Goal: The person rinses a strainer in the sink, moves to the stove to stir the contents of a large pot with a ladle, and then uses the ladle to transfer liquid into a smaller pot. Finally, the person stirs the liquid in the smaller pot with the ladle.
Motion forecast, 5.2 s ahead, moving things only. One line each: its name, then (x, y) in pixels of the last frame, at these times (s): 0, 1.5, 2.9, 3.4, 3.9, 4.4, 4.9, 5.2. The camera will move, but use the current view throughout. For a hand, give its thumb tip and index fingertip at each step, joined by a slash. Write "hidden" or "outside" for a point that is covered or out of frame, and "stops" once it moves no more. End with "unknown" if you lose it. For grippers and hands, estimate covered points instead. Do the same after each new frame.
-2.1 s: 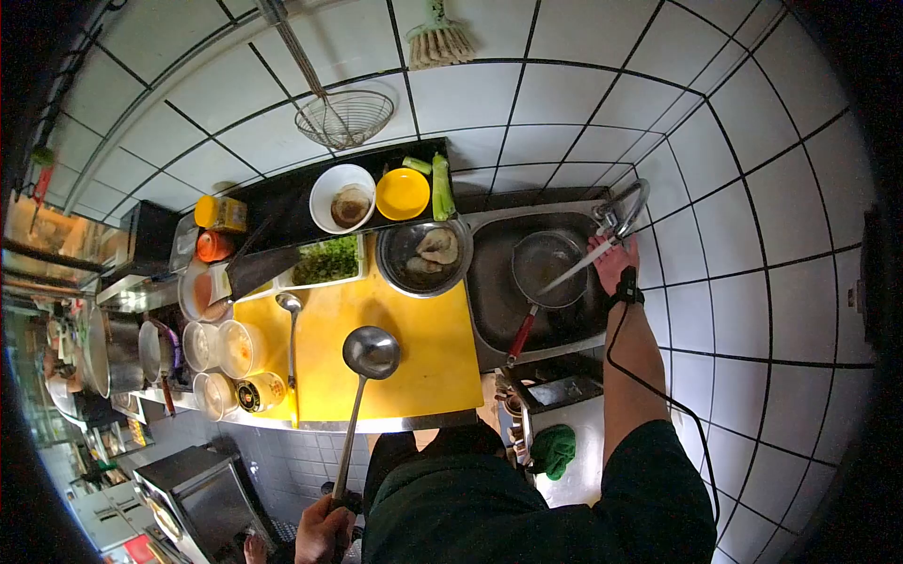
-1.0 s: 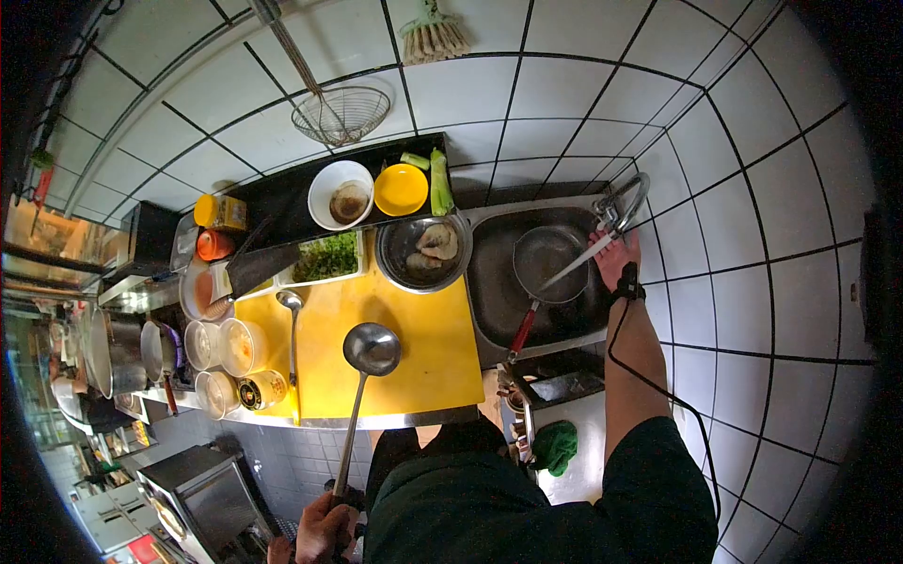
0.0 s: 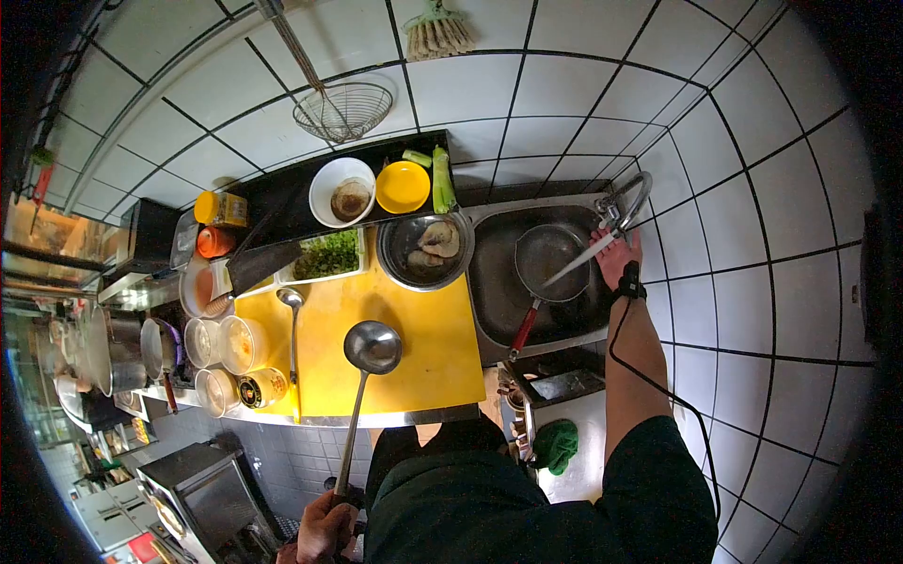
long-handled steel ladle: (363, 379) (364, 381) (355, 397) (336, 406) (250, 452) (166, 484) (131, 462) (119, 426)
steel saucepan with red handle: (552, 264) (552, 264) (558, 259) (558, 282) (470, 368) (332, 375) (331, 346) (327, 350)
left hand: (348, 503)/(354, 511) (352, 507)/(358, 506) (361, 510)/(364, 506) (328, 528)/(330, 522) (264, 549)/(267, 544) (217, 559)/(219, 552) (176, 523)/(180, 519) (158, 489)/(161, 487)
right hand: (636, 231)/(615, 232) (645, 227)/(613, 225) (536, 306)/(534, 305) (532, 348)/(537, 353) (462, 459)/(472, 464) (351, 453)/(357, 457) (340, 422)/(347, 424) (359, 421)/(360, 430)

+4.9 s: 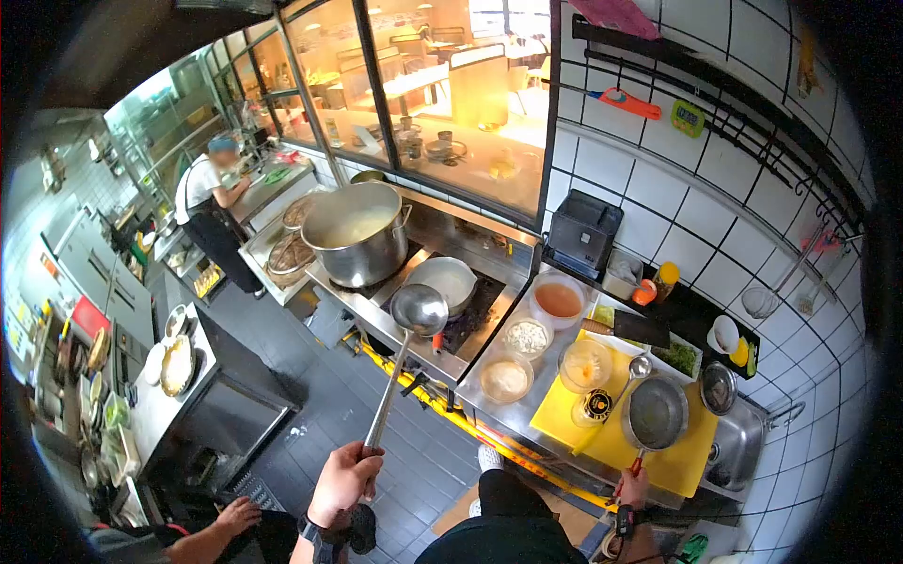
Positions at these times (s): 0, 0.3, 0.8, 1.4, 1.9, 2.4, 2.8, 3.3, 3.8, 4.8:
long-handled steel ladle: (405, 344) (408, 297) (411, 278) (401, 277) (379, 227) (336, 219) (333, 198) (406, 266) (407, 276) (366, 215)
left hand: (380, 460)/(384, 457) (382, 400)/(382, 401) (371, 337)/(367, 333) (343, 308)/(348, 313) (315, 268)/(324, 275) (306, 247)/(308, 251) (297, 255)/(297, 251) (350, 312)/(352, 307) (352, 305)/(357, 311) (303, 250)/(314, 259)
right hand: (627, 468)/(629, 472) (642, 472)/(628, 482) (549, 533)/(548, 537) (454, 536)/(453, 540) (475, 532)/(472, 535) (481, 523)/(478, 534) (474, 531)/(473, 535) (486, 526)/(482, 529) (476, 542)/(481, 544) (485, 534)/(484, 535)

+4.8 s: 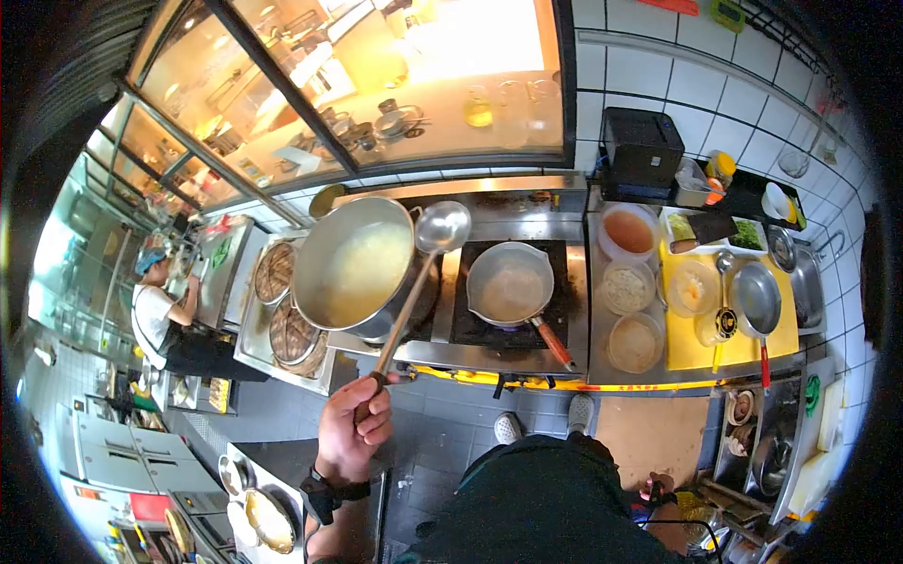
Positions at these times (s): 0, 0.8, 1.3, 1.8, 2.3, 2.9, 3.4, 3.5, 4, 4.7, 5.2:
long-handled steel ladle: (423, 272) (318, 296) (356, 264) (346, 322) (330, 283) (366, 303) (310, 280) (311, 272) (335, 306) (317, 267) (330, 314)
left hand: (369, 383)/(392, 382) (314, 331)/(315, 332) (344, 295)/(339, 298) (316, 336)/(319, 331) (303, 306)/(300, 309) (335, 320)/(333, 319) (286, 300)/(287, 302) (294, 296)/(295, 298) (308, 319)/(311, 317) (304, 283)/(302, 285) (292, 321)/(294, 318)
right hand: (652, 476)/(651, 477) (664, 478)/(657, 482) (654, 489)/(646, 490) (635, 481)/(631, 480) (653, 485)/(651, 486) (637, 465)/(638, 471) (642, 436)/(642, 446) (637, 442)/(636, 452) (594, 465)/(592, 472) (603, 481)/(599, 485) (601, 473)/(599, 479)

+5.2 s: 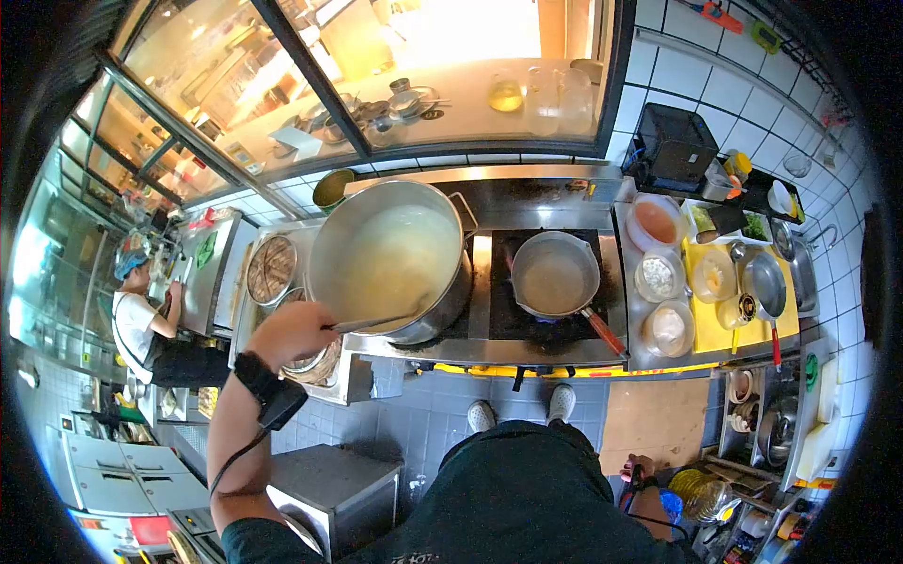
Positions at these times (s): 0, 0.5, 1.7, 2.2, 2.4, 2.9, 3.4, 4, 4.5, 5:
long-handled steel ladle: (381, 320) (346, 270) (336, 295) (352, 308) (380, 313) (404, 289) (343, 278) (359, 299) (372, 302) (360, 293)
left hand: (335, 332)/(333, 328) (331, 296)/(327, 297) (316, 328)/(311, 329) (325, 341)/(321, 342) (346, 343)/(342, 351) (347, 369)/(355, 365) (318, 390)/(324, 377) (363, 426)/(346, 407) (370, 425)/(355, 411) (365, 415)/(356, 405)
right hand: (630, 456)/(629, 462) (636, 458)/(633, 461) (639, 459)/(638, 462) (639, 457)/(640, 463) (639, 455)/(638, 460) (645, 453)/(643, 456) (643, 445)/(643, 450) (637, 446)/(639, 449) (631, 446)/(634, 451) (627, 454)/(630, 460)

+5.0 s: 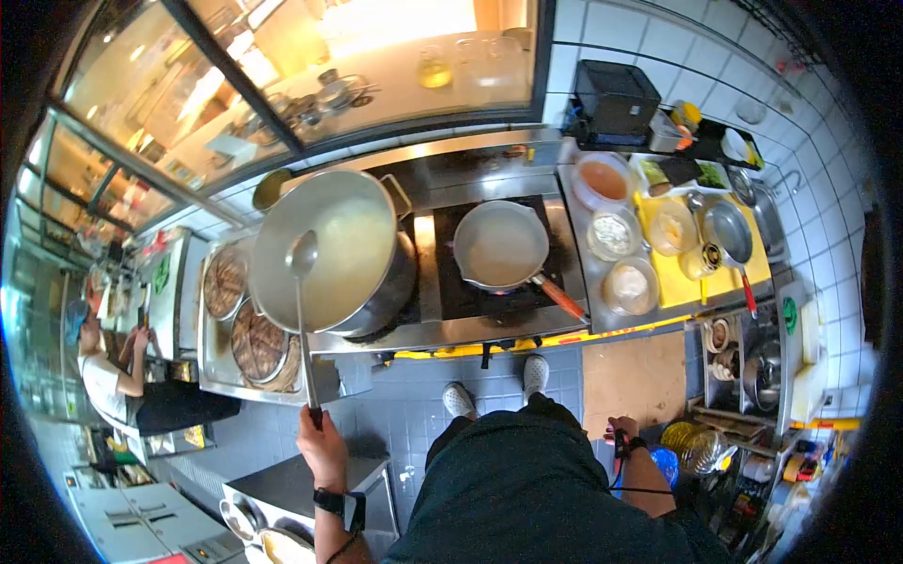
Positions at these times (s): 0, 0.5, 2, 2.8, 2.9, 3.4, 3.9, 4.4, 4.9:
long-handled steel ladle: (299, 292) (439, 250) (505, 278) (480, 262) (475, 257) (458, 241) (474, 252) (477, 249) (475, 266)
left hand: (324, 416)/(314, 407) (423, 400)/(424, 388) (465, 362)/(474, 368) (448, 368)/(454, 370) (445, 369)/(449, 372) (435, 379)/(429, 366) (440, 378)/(432, 362) (440, 381)/(432, 363) (442, 396)/(432, 375)

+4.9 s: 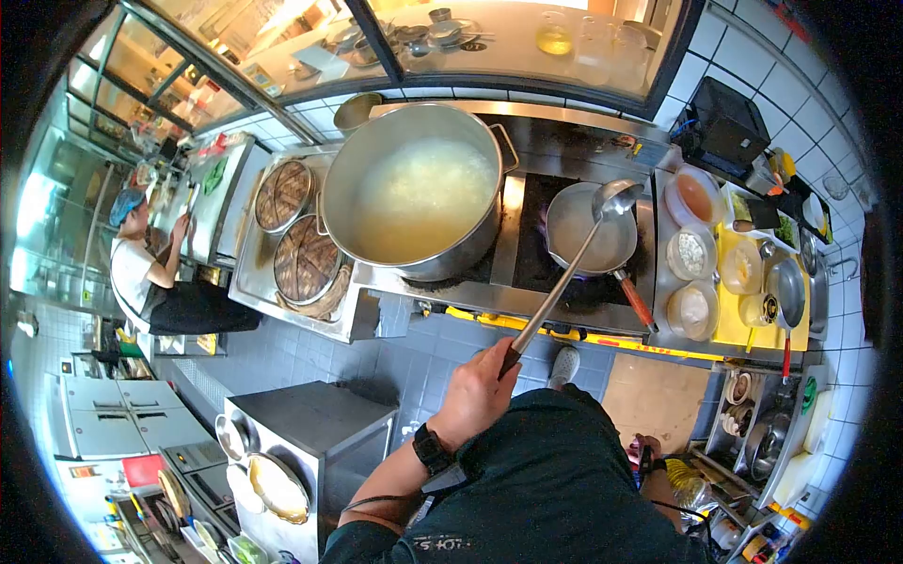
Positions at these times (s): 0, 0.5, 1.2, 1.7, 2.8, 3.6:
long-handled steel ladle: (586, 243) (408, 181) (349, 198) (410, 195) (354, 225) (418, 237)
left hand: (513, 368)/(510, 344) (401, 356)/(389, 335) (333, 277)/(326, 259) (389, 240)/(383, 239) (334, 265)/(331, 262) (372, 272)/(378, 275)
right hand: (635, 438)/(634, 444) (627, 418)/(625, 424) (623, 416)/(625, 421) (629, 445)/(621, 449) (630, 432)/(627, 434) (637, 422)/(635, 427)

